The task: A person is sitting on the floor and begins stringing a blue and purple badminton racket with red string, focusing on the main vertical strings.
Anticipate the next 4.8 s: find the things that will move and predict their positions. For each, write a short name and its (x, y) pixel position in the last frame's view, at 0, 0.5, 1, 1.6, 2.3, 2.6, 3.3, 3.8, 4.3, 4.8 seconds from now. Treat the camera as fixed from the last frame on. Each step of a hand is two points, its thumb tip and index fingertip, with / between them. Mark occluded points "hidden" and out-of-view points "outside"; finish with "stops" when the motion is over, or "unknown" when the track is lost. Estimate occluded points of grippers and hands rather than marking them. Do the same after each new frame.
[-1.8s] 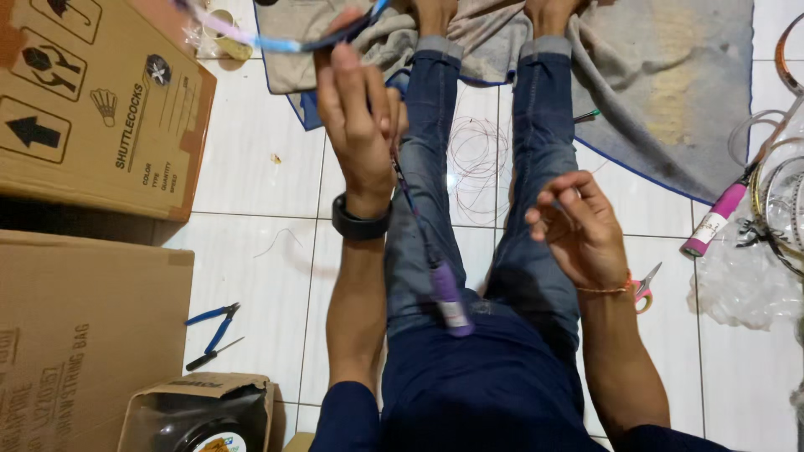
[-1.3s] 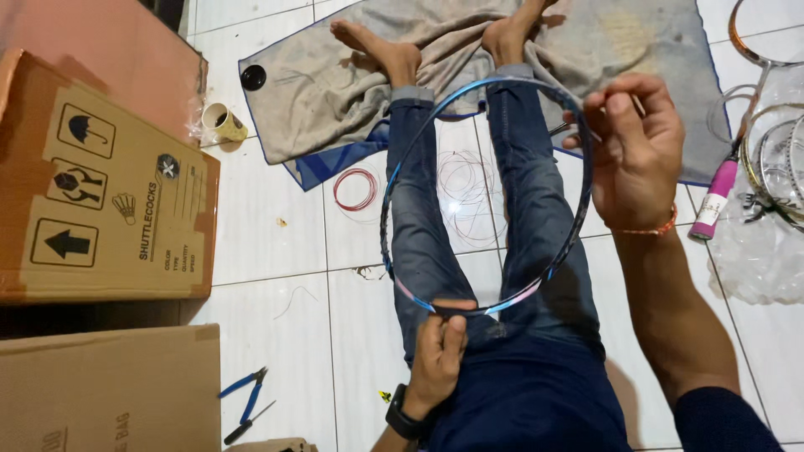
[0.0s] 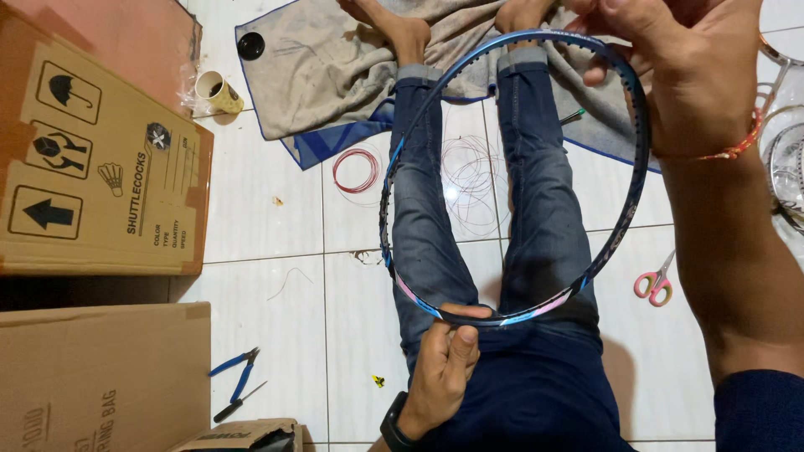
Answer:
blue and purple badminton racket: (470, 320) (470, 320) (468, 320) (459, 318) (451, 320) (456, 322) (458, 325) (460, 328) stops
loose red racket string: (472, 186) (472, 184) (473, 184) (472, 183) (472, 178) (485, 185) (489, 189) (491, 191) (495, 204) (498, 202)
left hand: (470, 329)/(489, 316) (468, 328)/(487, 316) (467, 330)/(485, 317) (460, 327)/(478, 313) (424, 188)/(392, 148) (468, 126)/(470, 99) (488, 125)/(471, 109) (506, 126)/(480, 121) (525, 128)/(479, 145) (524, 147)/(488, 143)
right hand: outside (596, 5)/(607, 6) (599, 4)/(603, 9) (578, 42)/(546, 32) (546, 127)/(545, 111) (556, 128)/(556, 114) (553, 131)/(556, 119) (556, 132)/(564, 130) (551, 138)/(567, 141) (551, 149)/(542, 127)

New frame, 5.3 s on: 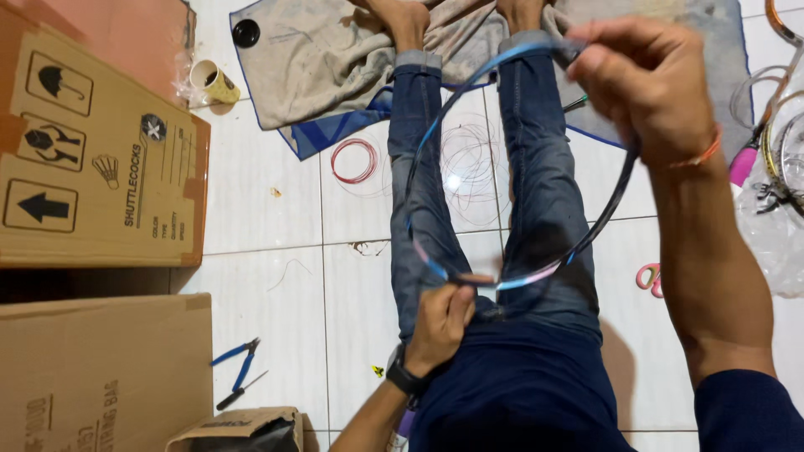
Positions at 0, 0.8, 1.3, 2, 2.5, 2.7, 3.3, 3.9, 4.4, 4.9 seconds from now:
blue and purple badminton racket: (472, 282) (492, 254) (487, 252) (468, 230) (470, 224) (465, 223) (463, 224) (463, 224) (460, 205) (452, 192)
loose red racket string: (472, 169) (461, 165) (461, 164) (462, 167) (461, 165) (459, 164) (457, 164) (457, 162) (458, 159) (456, 155)
left hand: (469, 288)/(491, 281) (498, 265)/(508, 285) (493, 270)/(496, 289) (482, 296)/(477, 287) (467, 218)/(487, 261) (461, 215)/(479, 259) (459, 216)/(478, 263) (458, 217)/(475, 267) (448, 203)/(466, 242) (439, 192)/(464, 210)
right hand: (581, 54)/(571, 34) (513, 236)/(509, 228) (510, 243)/(501, 241) (496, 275)/(488, 271) (489, 268)/(482, 275) (489, 268)/(481, 279) (480, 265)/(473, 273) (483, 261)/(475, 273) (491, 243)/(484, 247) (504, 257)/(499, 252)

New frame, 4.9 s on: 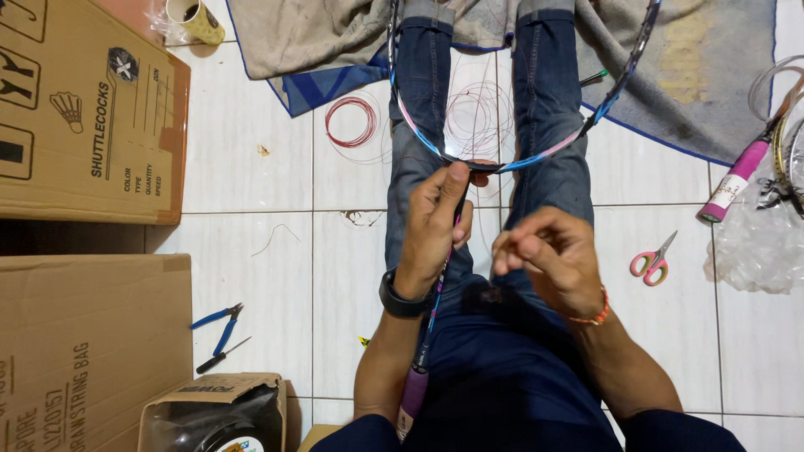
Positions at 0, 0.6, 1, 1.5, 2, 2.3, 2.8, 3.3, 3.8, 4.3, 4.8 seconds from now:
blue and purple badminton racket: (471, 167) (484, 178) (485, 178) (486, 181) (488, 205) (475, 242) (468, 298) (467, 302) stops
loose red racket string: (480, 126) (477, 125) (476, 124) (477, 124) (480, 130) (489, 137) (528, 154) (524, 154) (521, 156) stops
left hand: (457, 166)/(482, 189) (478, 172)/(497, 212) (478, 175)/(498, 212) (477, 175)/(497, 214) (492, 213)/(493, 173) (475, 247)/(490, 229) (462, 304)/(480, 295) (465, 307)/(482, 302) (465, 309)/(482, 304) (466, 311)/(481, 311) (466, 310)/(480, 315)
right hand: (521, 243)/(515, 237) (499, 225)/(496, 222) (499, 224)/(497, 220) (502, 220)/(502, 214) (512, 203)/(503, 198) (562, 163)/(551, 159) (615, 84)/(600, 85) (618, 86)/(613, 91) (622, 86)/(620, 93) (627, 84)/(618, 81) (631, 79)/(619, 77)

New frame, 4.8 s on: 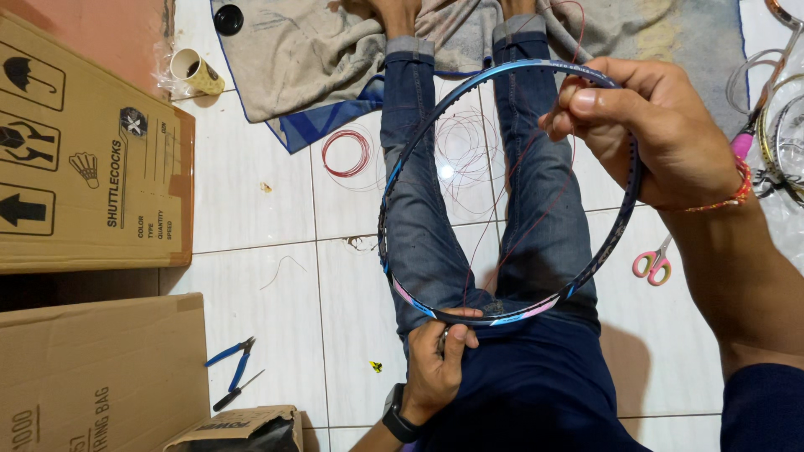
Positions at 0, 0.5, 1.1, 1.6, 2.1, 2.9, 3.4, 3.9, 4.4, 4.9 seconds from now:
blue and purple badminton racket: (459, 319) (459, 320) (462, 321) (447, 313) (450, 317) (453, 319) (455, 318) (455, 257) (431, 227) (457, 249)
loose red racket string: (484, 178) (483, 179) (485, 174) (476, 167) (487, 172) (488, 173) (485, 175) (473, 161) (447, 158) (468, 179)
left hand: (459, 325)/(475, 329) (458, 325)/(476, 326) (459, 326)/(477, 320) (443, 318)/(463, 306) (450, 324)/(466, 310) (454, 326)/(470, 312) (453, 324)/(469, 310) (452, 266)/(467, 253) (446, 238)/(438, 268) (477, 255)/(476, 237)
right hand: (575, 101)/(566, 99) (571, 101)/(564, 99) (576, 123)/(570, 70) outside (608, 37)/(608, 8) (608, 46)/(613, 28) (592, 67)/(593, 57) (545, 100)/(553, 54) (505, 306)/(490, 328) (488, 222)/(486, 225)

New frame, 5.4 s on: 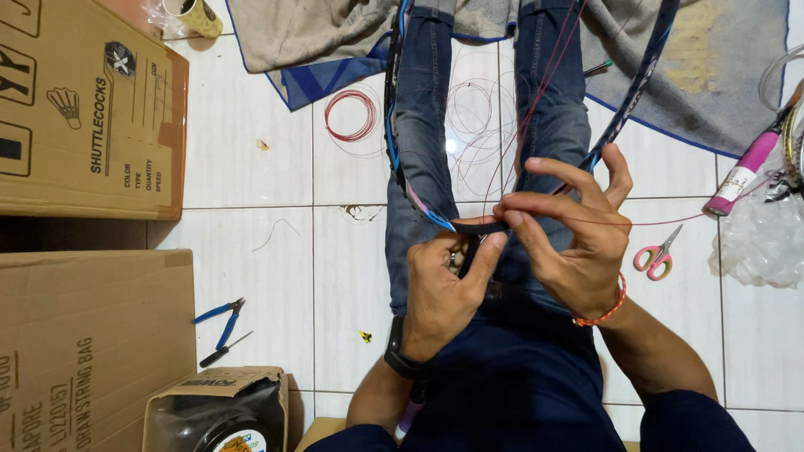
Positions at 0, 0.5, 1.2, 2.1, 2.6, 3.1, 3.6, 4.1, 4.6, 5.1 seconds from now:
blue and purple badminton racket: (479, 229) (468, 230) (310, 227) (450, 197) (465, 190) (444, 174) (389, 175) (368, 177) (459, 185) (459, 195)
loose red racket string: (500, 151) (490, 148) (474, 142) (478, 122) (472, 133) (473, 144) (481, 143) (475, 187) (485, 156) (481, 161)
left hand: (499, 238)/(497, 217) (504, 276)/(498, 276) (340, 226)/(346, 218) (464, 210)/(462, 202) (476, 197)/(471, 203) (464, 182)/(463, 181) (411, 187)/(412, 179) (395, 186)/(406, 183) (466, 201)/(471, 211) (475, 204)/(475, 226)
right hand: (510, 205)/(507, 210) (511, 250)/(497, 252) (647, 145)/(653, 160) (492, 199)/(493, 224) (528, 186)/(524, 196) (563, 162)/(558, 146) (581, 164)/(587, 149) (482, 228)/(499, 244) (507, 222)/(503, 215) (499, 230)/(499, 228)

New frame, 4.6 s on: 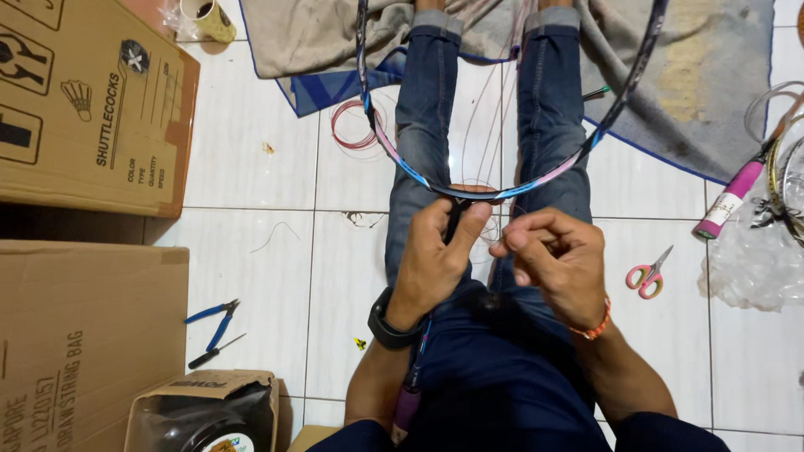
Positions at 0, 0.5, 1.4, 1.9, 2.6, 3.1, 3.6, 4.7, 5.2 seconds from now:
blue and purple badminton racket: (467, 195) (468, 204) (474, 205) (468, 233) (461, 303) (464, 305) (465, 305) (453, 300) (452, 301)
loose red racket string: (492, 169) (488, 173) (491, 174) (500, 169) (528, 212) (529, 214) (528, 214) (517, 196) (517, 195)
left hand: (473, 210)/(477, 220) (484, 213)/(482, 234) (484, 220)/(482, 241) (492, 258)/(499, 263) (485, 308)/(496, 307) (487, 311)/(499, 308) (487, 311)/(497, 310) (475, 306)/(489, 302) (475, 308)/(489, 305)
right hand: (511, 233)/(507, 226) (504, 240)/(503, 238) (506, 236)/(505, 233) (516, 210)/(507, 211) (617, 98)/(616, 96) (623, 97)/(623, 96) (625, 99)/(626, 100) outside outside

